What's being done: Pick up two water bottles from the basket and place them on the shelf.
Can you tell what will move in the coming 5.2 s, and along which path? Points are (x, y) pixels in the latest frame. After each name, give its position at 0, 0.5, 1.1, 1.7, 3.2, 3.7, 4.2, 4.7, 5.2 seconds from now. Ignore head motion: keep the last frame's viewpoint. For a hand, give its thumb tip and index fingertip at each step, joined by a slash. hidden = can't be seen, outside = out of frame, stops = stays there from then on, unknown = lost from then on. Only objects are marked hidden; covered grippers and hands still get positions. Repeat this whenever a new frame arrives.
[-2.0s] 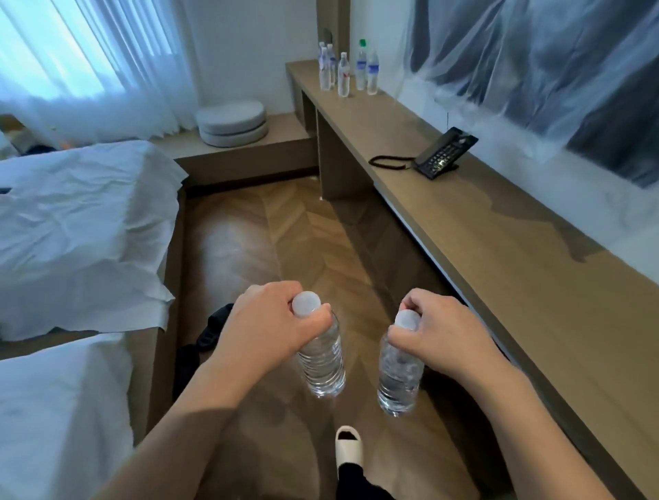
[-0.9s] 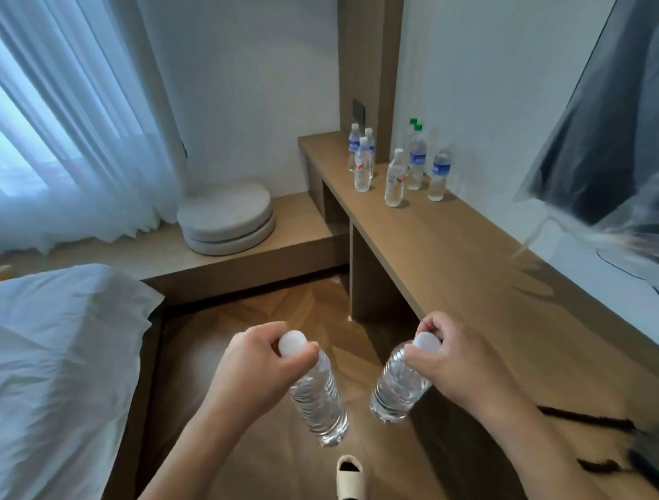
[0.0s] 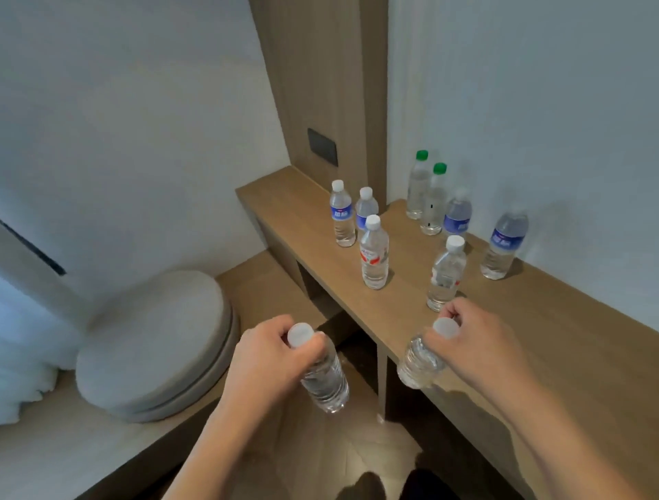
clear ribbed bottle with white cap: (321, 373) (327, 233) (340, 218) (327, 193) hidden hidden hidden hidden hidden
clear unlabeled bottle with white cap: (425, 357) (401, 257) (398, 246) (384, 230) hidden hidden hidden hidden hidden
left hand: (325, 332)/(305, 349) (331, 217)/(314, 227) (346, 206)/(331, 213) (382, 187)/(388, 175) unknown
right hand: (421, 330)/(439, 328) (400, 247)/(411, 245) (411, 231)/(417, 247) (403, 227)/(428, 213) unknown

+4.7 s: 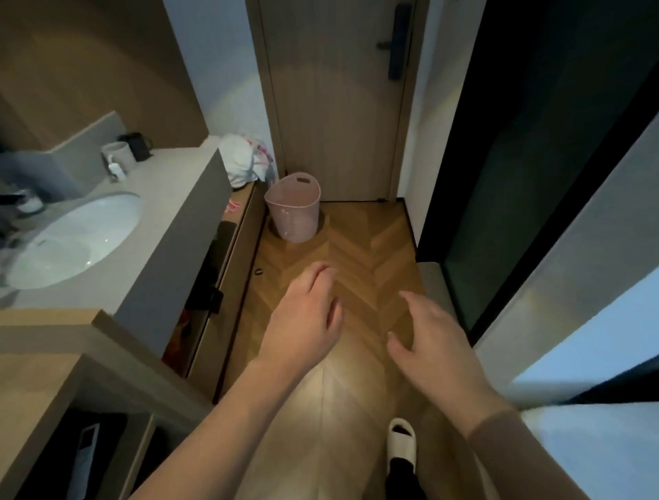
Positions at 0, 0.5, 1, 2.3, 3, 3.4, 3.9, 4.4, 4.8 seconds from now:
clear ribbed bottle with white cap: hidden hidden hidden (281, 153) (285, 211) (275, 162) (279, 96) (294, 95) (306, 131)
bottle with green-and-white logo cap: hidden (284, 210) (284, 210) (284, 210) (285, 208) (284, 161) (279, 98) (285, 110) (288, 141)
left hand: (338, 300)/(334, 270) (327, 170)/(318, 161) (348, 105)/(344, 101) (279, 153)/(274, 158) (287, 211)/(281, 213) (276, 161)/(271, 163) (271, 93)/(269, 99) (282, 94)/(283, 97) (294, 134)/(299, 136)
right hand: (382, 330)/(397, 286) (369, 162)/(369, 143) (370, 108)/(371, 98) (283, 139)/(276, 141) (287, 206)/(282, 209) (285, 160)/(281, 163) (275, 98)/(272, 98) (281, 110)/(275, 109) (281, 139)/(274, 142)

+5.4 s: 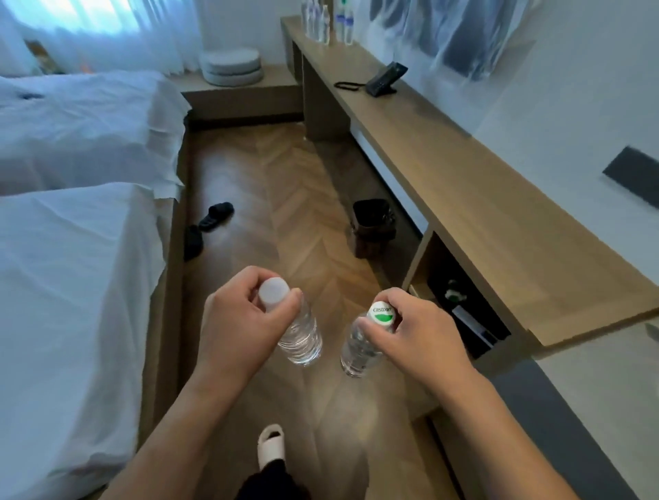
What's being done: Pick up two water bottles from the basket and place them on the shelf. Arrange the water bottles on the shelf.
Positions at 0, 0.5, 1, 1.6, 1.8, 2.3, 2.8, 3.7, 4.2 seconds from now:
clear ribbed bottle with white cap: (293, 326) (228, 105) (223, 43) (236, 2) (249, 1) outside outside outside (316, 6)
bottle with green-and-white logo cap: (366, 340) (280, 137) (262, 72) (266, 25) (272, 17) outside (297, 3) (326, 18) (326, 20)
left hand: (300, 294)/(284, 295) (240, 102)/(227, 98) (228, 40)/(220, 39) (242, 3)/(236, 2) (253, 5)/(248, 3) outside outside (315, 2)/(315, 2) (319, 13)/(320, 12)
right hand: (356, 319)/(372, 315) (277, 123)/(287, 122) (256, 61)/(264, 61) (264, 14)/(270, 15) (271, 8)/(277, 10) outside outside (329, 14)/(331, 15) (329, 16)/(332, 17)

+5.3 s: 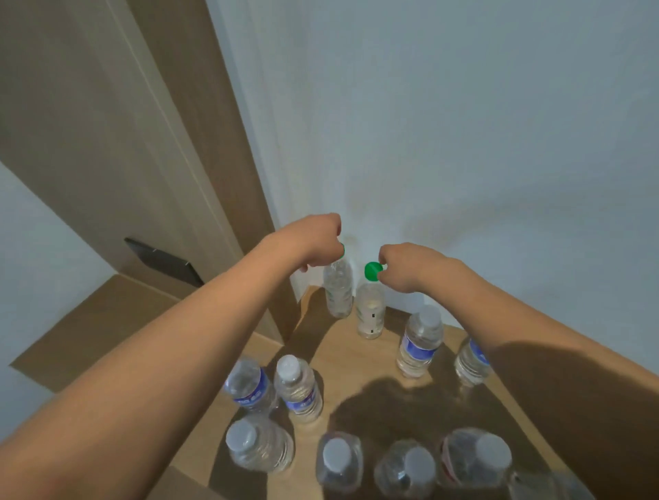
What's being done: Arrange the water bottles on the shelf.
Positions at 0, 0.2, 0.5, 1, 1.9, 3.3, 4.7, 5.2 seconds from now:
green-capped bottle: (338, 283) (338, 283) (339, 283) (334, 276) (331, 262) stops
green-capped bottle: (371, 302) (371, 303) (374, 298) (359, 285) (359, 265) stops
blue-label bottle: (419, 341) (419, 341) (419, 341) (419, 341) (419, 341) (388, 294) (391, 284) (391, 284)
blue-label bottle: (473, 363) (473, 363) (473, 363) (473, 363) (488, 344) (419, 302) (422, 293) (422, 293)
blue-label bottle: (250, 387) (250, 387) (250, 387) (250, 387) (250, 387) (250, 387) (248, 388) (310, 312)
blue-label bottle: (298, 388) (298, 388) (298, 388) (298, 388) (298, 388) (298, 388) (286, 392) (348, 317)
left hand: (335, 243)/(334, 232) (341, 249)/(339, 235) (344, 256)/(340, 247) (339, 243)/(327, 253) (429, 292)/(420, 274) (387, 268)/(403, 261) (247, 372)/(236, 358) (309, 287)/(308, 274)
right hand: (380, 271)/(384, 261) (360, 274)/(375, 261) (370, 265)/(377, 256) (360, 254)/(363, 247) (489, 300)/(501, 284) (422, 276)/(434, 268) (285, 375)/(291, 360) (347, 297)/(362, 286)

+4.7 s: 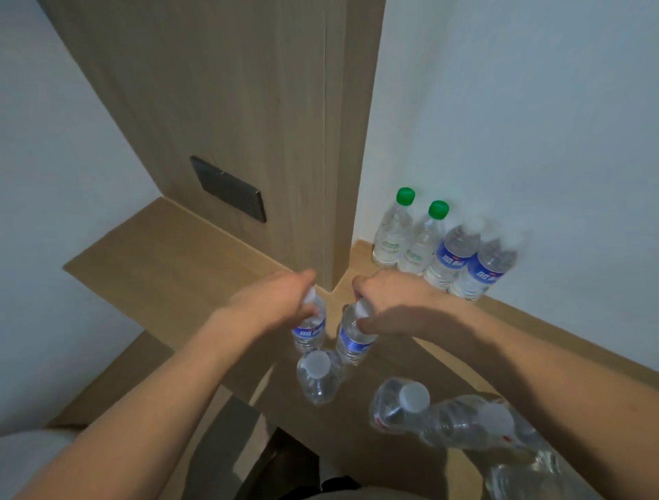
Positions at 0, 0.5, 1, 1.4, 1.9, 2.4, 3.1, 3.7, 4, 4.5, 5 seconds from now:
blue-label bottle: (309, 323) (379, 260) (385, 254) (384, 254) (377, 242) stops
blue-label bottle: (355, 332) (424, 271) (419, 262) (418, 261) (443, 278) stops
red-label bottle: (399, 405) (399, 405) (399, 405) (399, 405) (399, 405) (399, 405) (408, 409) (470, 294) (465, 283) (473, 281) (518, 290)
red-label bottle: (510, 421) (510, 421) (510, 421) (510, 421) (510, 421) (510, 421) (528, 427) (515, 311) (496, 298) (501, 294) (560, 297)
left hand: (319, 306)/(309, 291) (394, 233)/(394, 220) (393, 225)/(402, 217) (398, 231)/(406, 218) (395, 231)/(405, 199) (350, 348)/(352, 320) (430, 382)/(407, 371) (482, 268)/(467, 249) (473, 259)/(464, 236) (473, 255)/(460, 237) (367, 278)/(356, 260)
right hand: (362, 315)/(366, 302) (430, 250)/(448, 241) (425, 234)/(437, 229) (423, 231)/(431, 223) (468, 281)/(473, 266) (441, 381)/(445, 363) (549, 413)/(553, 390) (540, 289)/(531, 263) (519, 279)/(508, 253) (516, 272)/(502, 240) (513, 357)/(505, 315)

